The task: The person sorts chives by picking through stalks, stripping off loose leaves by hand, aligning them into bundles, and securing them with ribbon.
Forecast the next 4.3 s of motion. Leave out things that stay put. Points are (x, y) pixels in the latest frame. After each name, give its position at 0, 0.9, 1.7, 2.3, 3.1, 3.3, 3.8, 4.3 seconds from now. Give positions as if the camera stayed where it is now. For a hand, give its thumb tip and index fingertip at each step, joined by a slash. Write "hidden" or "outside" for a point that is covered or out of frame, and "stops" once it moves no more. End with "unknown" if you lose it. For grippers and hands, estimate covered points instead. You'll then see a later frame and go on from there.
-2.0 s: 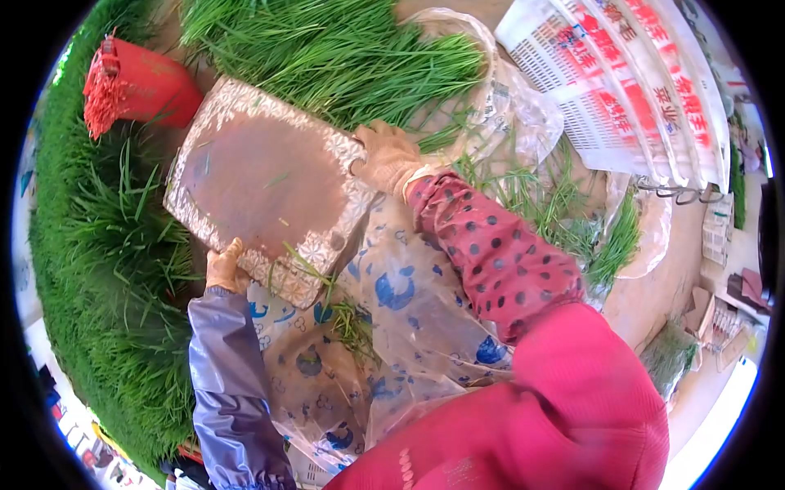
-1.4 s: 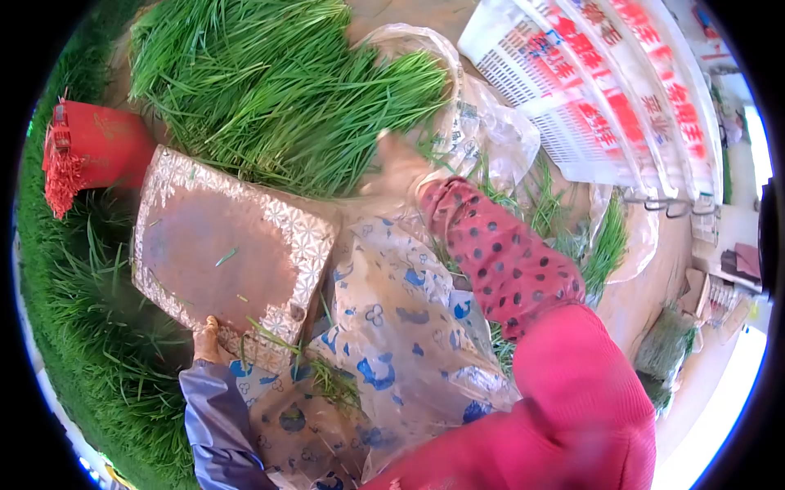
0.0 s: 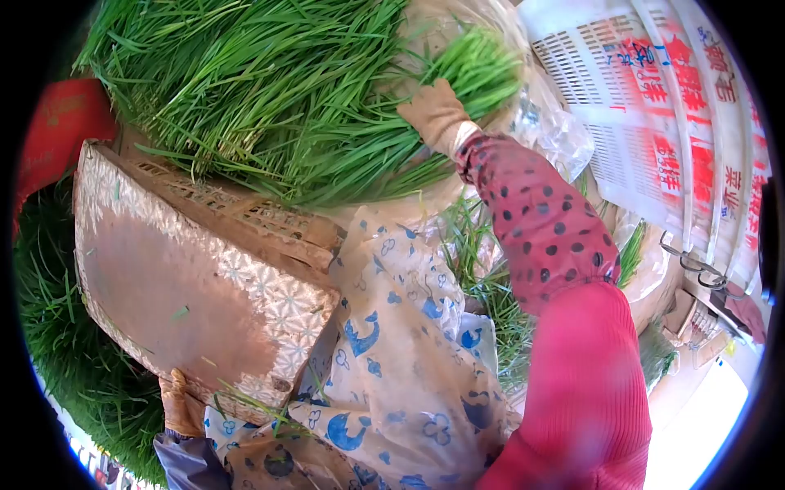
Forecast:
bunch of green chives: (423, 110) (424, 105) (503, 49) (546, 139) (482, 122) (453, 127) (549, 133) (606, 221)
left hand: (176, 369)/(174, 352) (177, 366)/(173, 348) (177, 354)/(176, 345) (153, 351)/(132, 337) (455, 144)/(408, 138) (457, 142)/(405, 140) (517, 233)/(480, 159) (568, 247)/(584, 188)
right hand: (419, 118)/(414, 115) (419, 109)/(402, 96) (491, 59)/(511, 36) (535, 111)/(532, 125) (474, 91)/(467, 96) (439, 98)/(437, 109) (524, 194)/(517, 159) (582, 222)/(598, 189)

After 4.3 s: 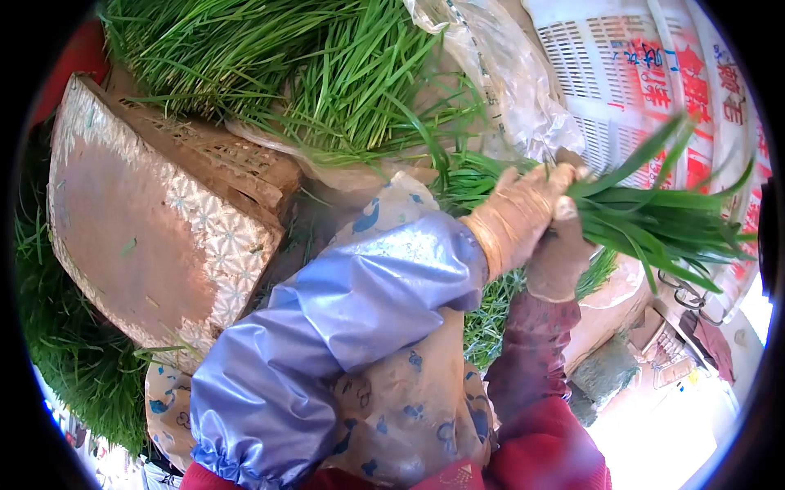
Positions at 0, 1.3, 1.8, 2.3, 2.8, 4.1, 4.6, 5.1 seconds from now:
bunch of green chives: (589, 206) (565, 170) (612, 471) outside (549, 470) outside outside outside
handful of loose chive leaves: hidden hidden hidden hidden hidden (616, 466) (620, 417) (623, 396)
left hand: (544, 227)/(569, 167) (432, 413)/(439, 275) (554, 486)/(545, 420) outside (448, 489)/(494, 487) outside outside outside
right hand: (561, 198)/(584, 171) (569, 154)/(583, 141) (635, 474)/(664, 448) outside outside/(564, 484) (575, 488)/(608, 458) (587, 432)/(593, 410) (603, 407)/(598, 393)

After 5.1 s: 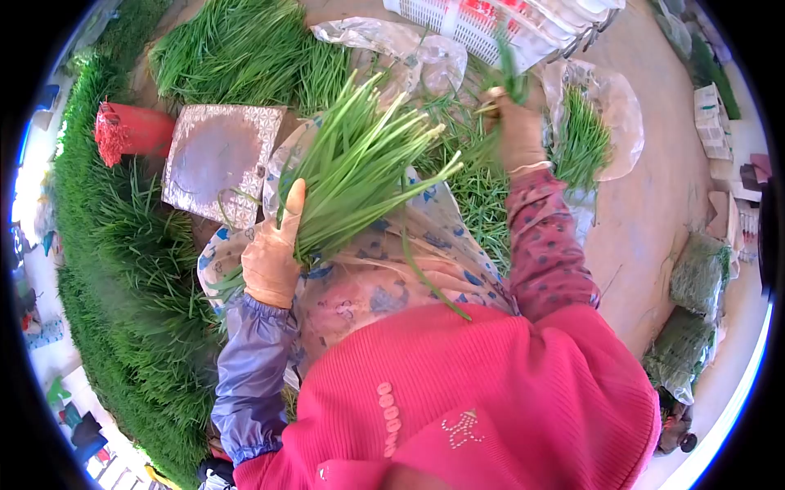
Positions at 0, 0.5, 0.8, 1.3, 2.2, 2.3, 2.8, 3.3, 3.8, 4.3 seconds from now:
bunch of green chives: (346, 178) (335, 176) (330, 182) (345, 201) (302, 171) (295, 173) (300, 176) (309, 190) (310, 182) (307, 184)
left hand: (296, 243)/(298, 185) (276, 236)/(289, 184) (283, 243)/(280, 194) (272, 245)/(293, 212) (272, 258)/(280, 252) (272, 255)/(281, 247) (290, 263)/(287, 236) (298, 265)/(297, 232) (288, 263)/(295, 251) (289, 276)/(286, 260)
right hand: (492, 90)/(491, 95) (412, 164)/(426, 143) (464, 147)/(468, 146) (384, 135)/(383, 101) (400, 68)/(394, 74) (433, 52)/(426, 51) (402, 81)/(401, 81) (337, 151)/(328, 142) (504, 51)/(495, 53) (384, 149)/(380, 127)

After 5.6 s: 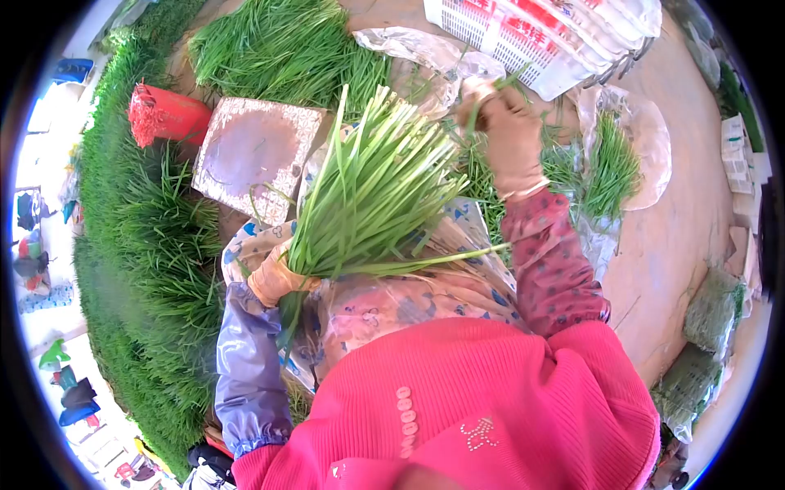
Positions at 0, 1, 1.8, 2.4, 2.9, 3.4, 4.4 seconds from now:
bunch of green chives: (362, 196) (329, 194) (320, 190) (317, 194) (327, 197) (343, 199) (359, 197)
left hand: (321, 279)/(332, 253) (298, 270)/(296, 261) (308, 277)/(305, 265) (306, 278)/(305, 270) (303, 277)/(308, 271) (320, 290)/(325, 268) (324, 289)/(330, 258)
right hand: (474, 98)/(467, 88) (499, 89)/(507, 88) (511, 121)/(513, 113) (416, 158)/(411, 147) (413, 138)/(402, 109) (390, 172)/(375, 129) (438, 136)/(422, 124)

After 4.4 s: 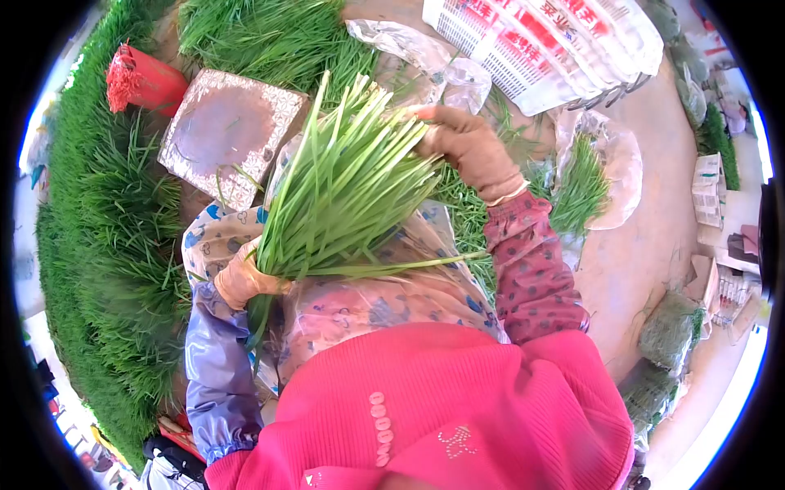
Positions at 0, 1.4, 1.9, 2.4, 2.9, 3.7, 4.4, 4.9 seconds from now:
bunch of green chives: (337, 190) (286, 155) (306, 161) (346, 179) (338, 170) (349, 182) (346, 183) (340, 182)
left hand: (293, 283)/(300, 252) (269, 237)/(275, 217) (282, 241)/(290, 219) (302, 255)/(311, 228) (295, 256)/(305, 232) (302, 261)/(310, 242) (293, 268)/(300, 246) (286, 264)/(292, 251)
right hand: (431, 138)/(415, 123) (358, 170)/(369, 166) (438, 150)/(431, 167) (643, 113)/(635, 117) (499, 157)/(506, 130) (511, 110)/(511, 115) (435, 147)/(434, 112) (515, 161)/(511, 151)

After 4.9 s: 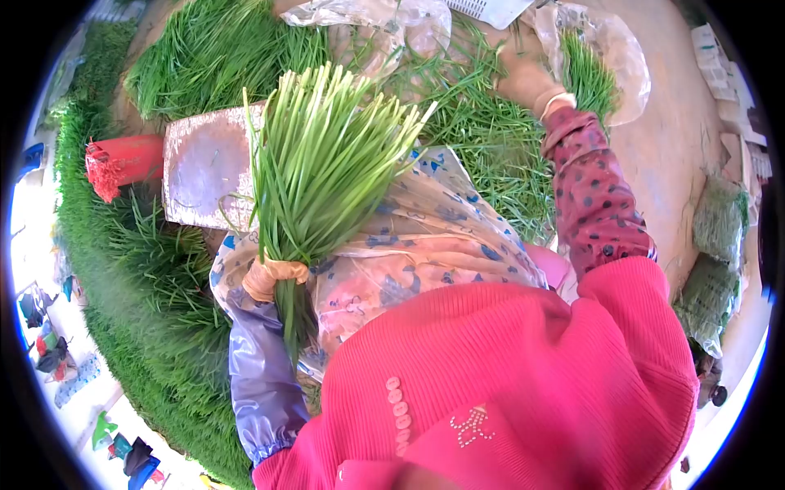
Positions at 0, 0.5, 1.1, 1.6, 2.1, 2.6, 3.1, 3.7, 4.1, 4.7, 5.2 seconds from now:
bunch of green chives: (319, 171) (280, 163) (251, 170) (227, 117) (291, 99) (261, 195) (195, 151) (302, 214) (288, 235) (319, 218) (312, 226)
left hand: (297, 269)/(300, 254) (272, 258)/(276, 261) (277, 261)/(275, 233) (324, 261)/(323, 242) (288, 254)/(298, 248) (265, 281)/(277, 282) (231, 268)/(226, 237) (305, 338)/(293, 288) (210, 329)/(185, 217) (305, 256)/(303, 227) (286, 259)/(294, 236)
right hand: (492, 79)/(486, 70) (389, 92)/(384, 87) (304, 178)/(313, 174) (340, 333)/(343, 322) (345, 324)/(346, 311) (346, 247)/(351, 248) (282, 147)/(271, 164) (272, 113)/(233, 153) (246, 132)/(204, 181) (399, 111)/(386, 104) (386, 113)/(379, 107)

